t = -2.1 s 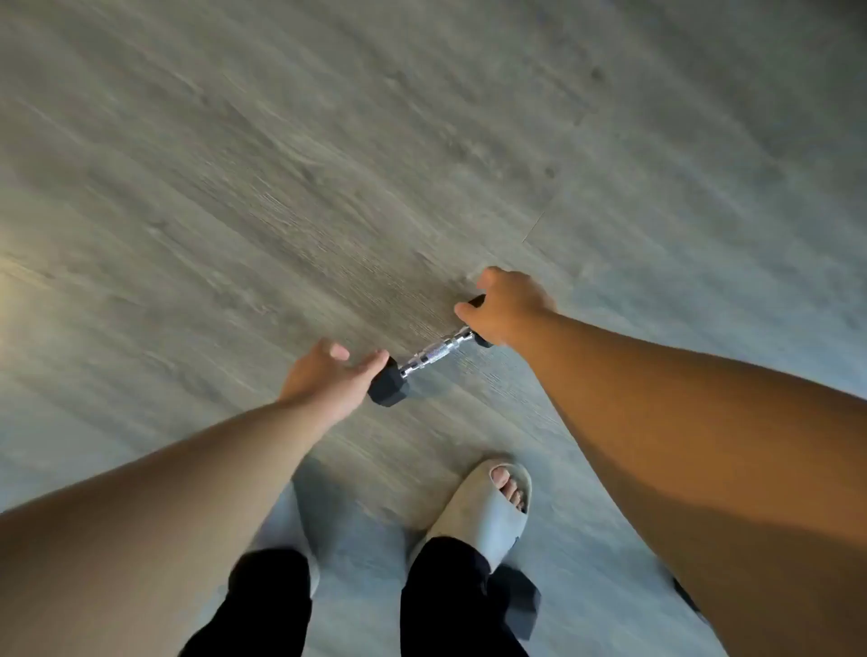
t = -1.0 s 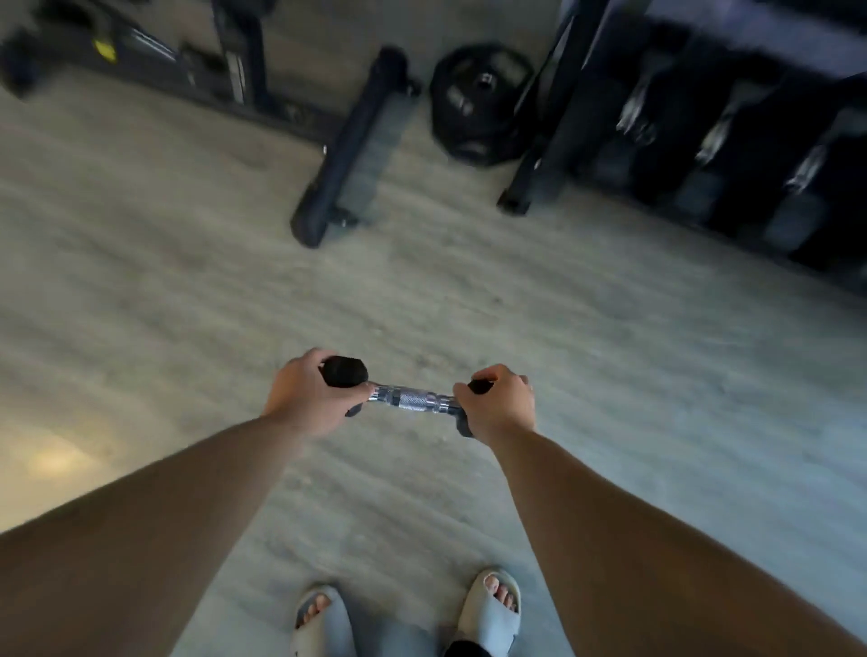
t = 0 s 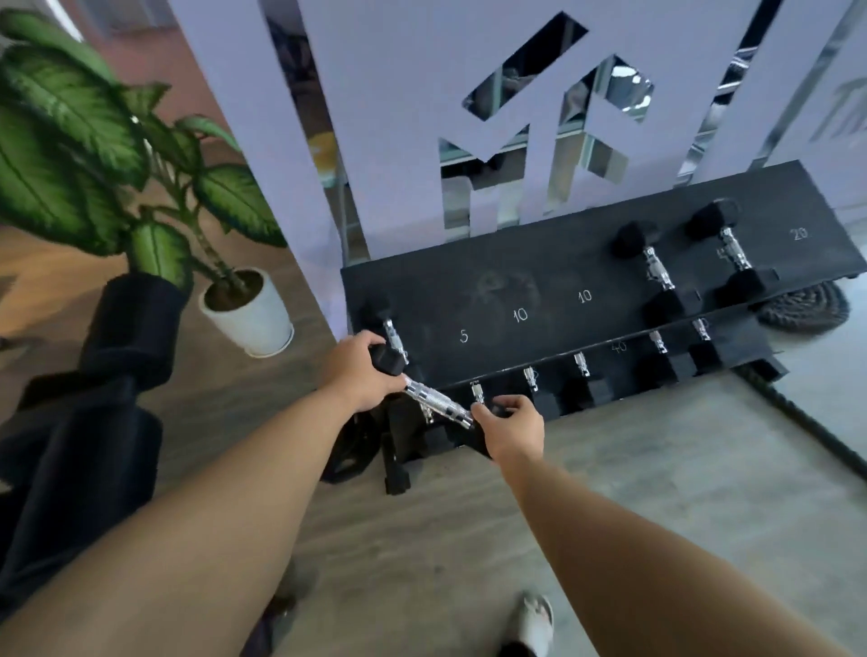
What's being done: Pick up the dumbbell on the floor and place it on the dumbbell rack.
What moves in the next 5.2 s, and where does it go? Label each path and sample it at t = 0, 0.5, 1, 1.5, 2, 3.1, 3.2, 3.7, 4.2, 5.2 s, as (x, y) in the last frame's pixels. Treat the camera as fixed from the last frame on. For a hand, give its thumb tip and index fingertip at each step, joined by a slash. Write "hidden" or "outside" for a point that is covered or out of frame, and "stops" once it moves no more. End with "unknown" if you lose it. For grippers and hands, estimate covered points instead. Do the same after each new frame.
small black hex dumbbell: (436, 401) (466, 317) (460, 315) (462, 329) stops
medium black hex dumbbell: (393, 337) (393, 337) (393, 337) (393, 337) (399, 336) (452, 292) (468, 286) (567, 282) (597, 289) (592, 286)
left hand: (411, 376)/(388, 340) (451, 286)/(448, 256) (454, 289)/(462, 269) (455, 307)/(462, 288) (404, 308)/(400, 290) (440, 267)/(445, 243) (461, 262)/(465, 237) (560, 259)/(565, 233) (587, 268)/(594, 244) (588, 241)/(592, 236)
right hand: (478, 399)/(495, 397) (492, 329)/(510, 328) (475, 333)/(485, 336) (479, 346)/(487, 347) (419, 341)/(435, 357) (455, 308)/(484, 322) (476, 302)/(503, 315) (572, 306)/(596, 316) (600, 311)/(626, 322) (666, 302)/(689, 307)

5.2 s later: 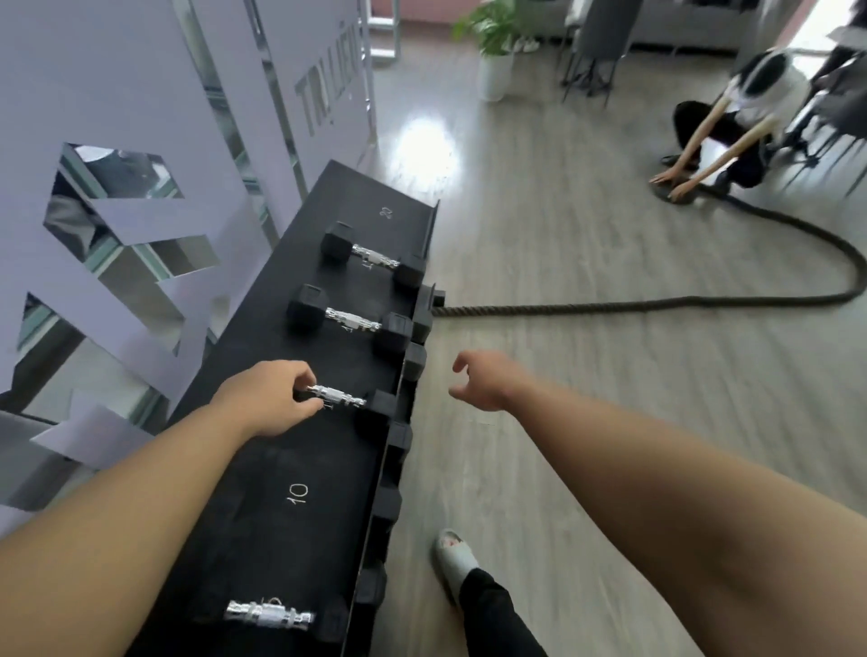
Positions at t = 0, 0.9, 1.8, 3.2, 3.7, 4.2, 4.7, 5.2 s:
small black hex dumbbell: (634, 489) (634, 489) (634, 489) (634, 482) (650, 395) (662, 378) (635, 503) (465, 646)
left hand: (328, 403)/(319, 389) (823, 566)/(772, 532) (751, 428)/(717, 418) (620, 474)/(607, 467) (637, 387)/(618, 381) (645, 372)/(611, 363) (627, 503)/(553, 484) outside/(361, 656)
right hand: (453, 387)/(462, 367) outside (861, 476)/(852, 473) (653, 480)/(656, 481) (671, 394)/(675, 396) (688, 380)/(693, 382) (669, 489)/(672, 483) (495, 621)/(509, 592)

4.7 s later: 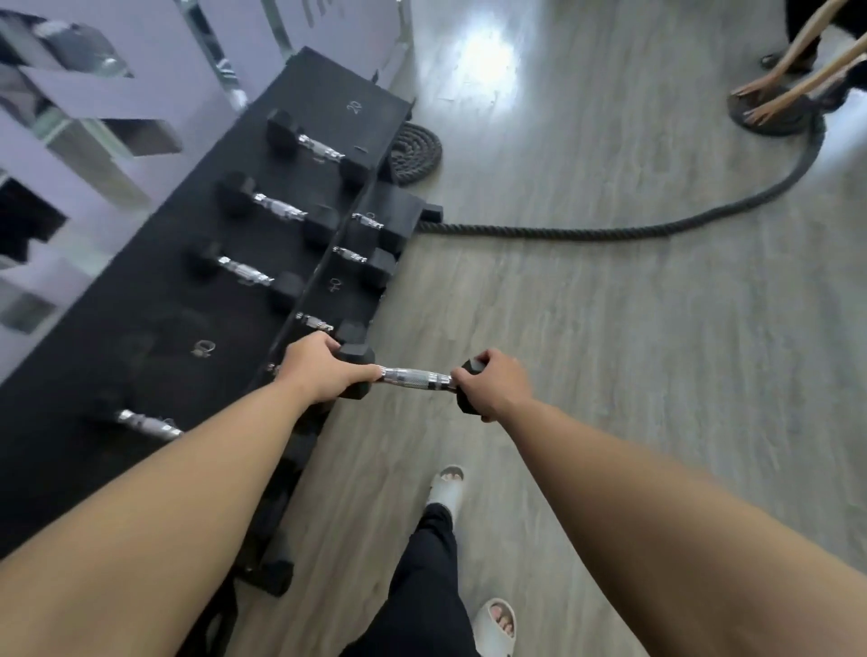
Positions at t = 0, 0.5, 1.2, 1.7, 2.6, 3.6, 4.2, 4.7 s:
small black hex dumbbell: (415, 378) (205, 459) (52, 522) (75, 523) hidden hidden hidden hidden
left hand: (386, 370)/(342, 352) (151, 458)/(112, 441) (8, 509)/outside (46, 514)/(31, 481) (314, 374)/(304, 372) (845, 273)/(806, 264) outside (792, 498)/(759, 490)
right hand: (457, 371)/(472, 370) (245, 445)/(285, 434) (104, 522)/(153, 520) (131, 509)/(165, 497) (443, 384)/(454, 380) outside outside (859, 503)/(852, 493)

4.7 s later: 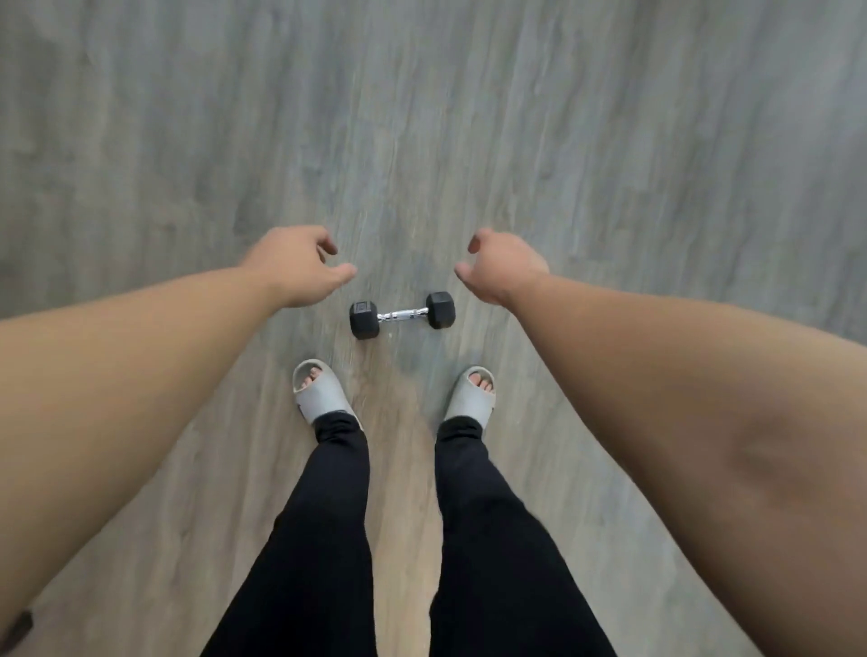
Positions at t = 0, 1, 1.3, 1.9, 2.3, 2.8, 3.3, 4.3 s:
medium black hex dumbbell: (402, 314) (401, 316) (370, 289) outside hidden outside outside outside
left hand: (360, 270)/(338, 261) (380, 311)/(359, 303) (343, 286)/(317, 275) outside unknown
right hand: (463, 266)/(474, 253) (419, 307)/(436, 292) (395, 285)/(417, 266) outside unknown

